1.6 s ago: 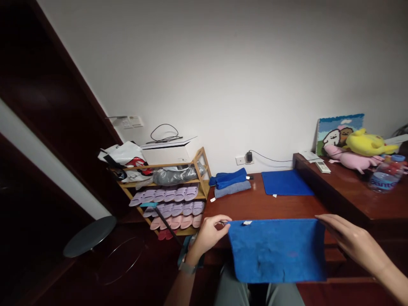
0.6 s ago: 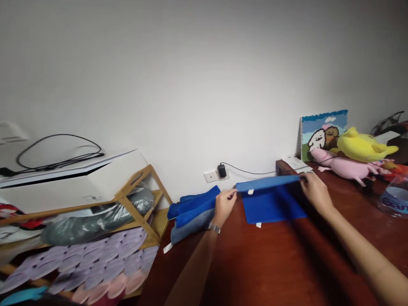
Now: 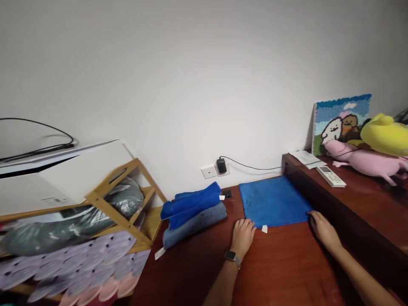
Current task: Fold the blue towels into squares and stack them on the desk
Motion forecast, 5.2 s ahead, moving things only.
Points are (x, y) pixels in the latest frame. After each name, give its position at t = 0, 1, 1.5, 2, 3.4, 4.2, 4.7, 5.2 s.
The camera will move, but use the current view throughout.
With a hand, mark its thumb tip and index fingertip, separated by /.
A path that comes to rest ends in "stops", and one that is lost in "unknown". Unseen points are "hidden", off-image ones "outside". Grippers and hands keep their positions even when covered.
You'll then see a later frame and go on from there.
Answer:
grey-blue towel: (194, 225) (185, 235) (167, 221) outside hidden hidden hidden hidden
left hand: (254, 227)/(256, 225) (159, 302)/(167, 280) (159, 305)/(165, 283) outside outside unknown
right hand: (310, 217)/(306, 214) (217, 231)/(211, 218) (186, 200)/(193, 202) unknown

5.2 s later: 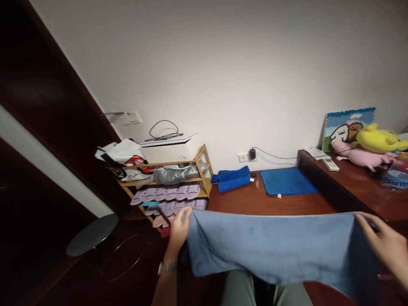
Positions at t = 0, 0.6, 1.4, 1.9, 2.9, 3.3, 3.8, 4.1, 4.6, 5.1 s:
grey-blue towel: (277, 247) (266, 224) (266, 224) (265, 225) (262, 226) (260, 222) (261, 222) (263, 222) (266, 226) (266, 226)
left hand: (190, 210)/(191, 211) (218, 193)/(218, 196) (229, 204)/(229, 197) (221, 203)/(220, 198) (218, 206)/(218, 199) (218, 205)/(218, 199) (218, 205)/(218, 200) (229, 203)/(230, 197) (222, 206)/(222, 200) (222, 205)/(223, 199)
right hand: (360, 219)/(360, 217) (303, 187)/(305, 191) (260, 203)/(258, 196) (299, 199)/(301, 193) (300, 204)/(301, 198) (282, 193)/(280, 189) (277, 192)/(276, 187) (262, 204)/(259, 198) (299, 204)/(299, 198) (294, 203)/(294, 197)

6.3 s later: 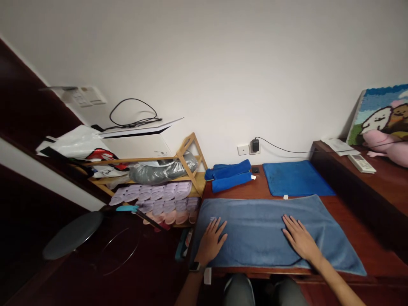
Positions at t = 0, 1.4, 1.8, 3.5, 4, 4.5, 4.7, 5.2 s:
grey-blue towel: (268, 233) (269, 234) (264, 235) (224, 239) (229, 236) (214, 241) (203, 246) (218, 300)
left hand: (225, 235)/(227, 222) (245, 247)/(250, 237) (347, 288)/(343, 267) (191, 259)/(198, 260) unknown
right hand: (284, 231)/(281, 218) (325, 200)/(323, 200) (320, 198)/(318, 200) (208, 192)/(209, 193) (208, 203)/(208, 202) (198, 199)/(204, 198) (213, 195)/(217, 192) (305, 225)/(296, 210)

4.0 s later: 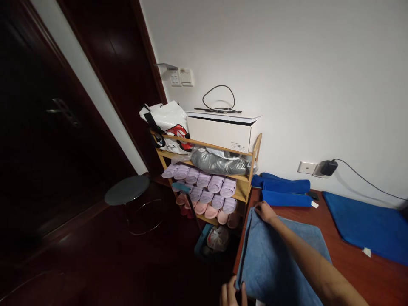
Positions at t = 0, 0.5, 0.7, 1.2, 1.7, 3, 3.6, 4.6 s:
grey-blue towel: (280, 259) (275, 261) (286, 270) outside hidden (314, 271) (315, 283) (311, 274)
right hand: (257, 208)/(255, 207) (260, 203)/(263, 204) (301, 210)/(298, 206) unknown

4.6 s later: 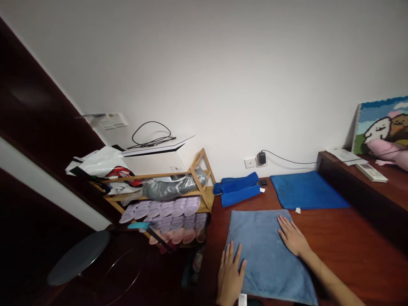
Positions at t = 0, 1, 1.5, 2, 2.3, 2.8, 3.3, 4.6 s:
left hand: (243, 261)/(242, 245) (237, 224)/(235, 214) (266, 224)/(263, 213) (235, 222)/(232, 212) (275, 247)/(273, 232) (233, 260)/(231, 244) (252, 279)/(248, 257) (237, 220)/(233, 211)
right hand: (279, 230)/(277, 218) (275, 220)/(276, 210) (275, 223)/(278, 212) (277, 225)/(280, 215) (279, 246)/(280, 232) (281, 250)/(283, 235) (287, 271)/(287, 252) (274, 220)/(276, 209)

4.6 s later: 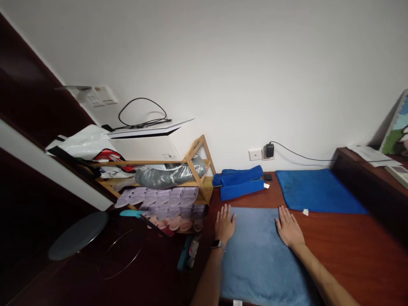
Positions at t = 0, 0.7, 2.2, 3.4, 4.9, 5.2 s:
grey-blue towel: (261, 254) (259, 253) (263, 271) hidden (316, 186) (319, 189)
left hand: (236, 216)/(232, 206) (276, 265)/(275, 245) outside/(226, 301) outside (290, 207)/(295, 203) (252, 224)/(255, 217)
right hand: (276, 219)/(280, 208) (284, 249)/(285, 233) outside unknown

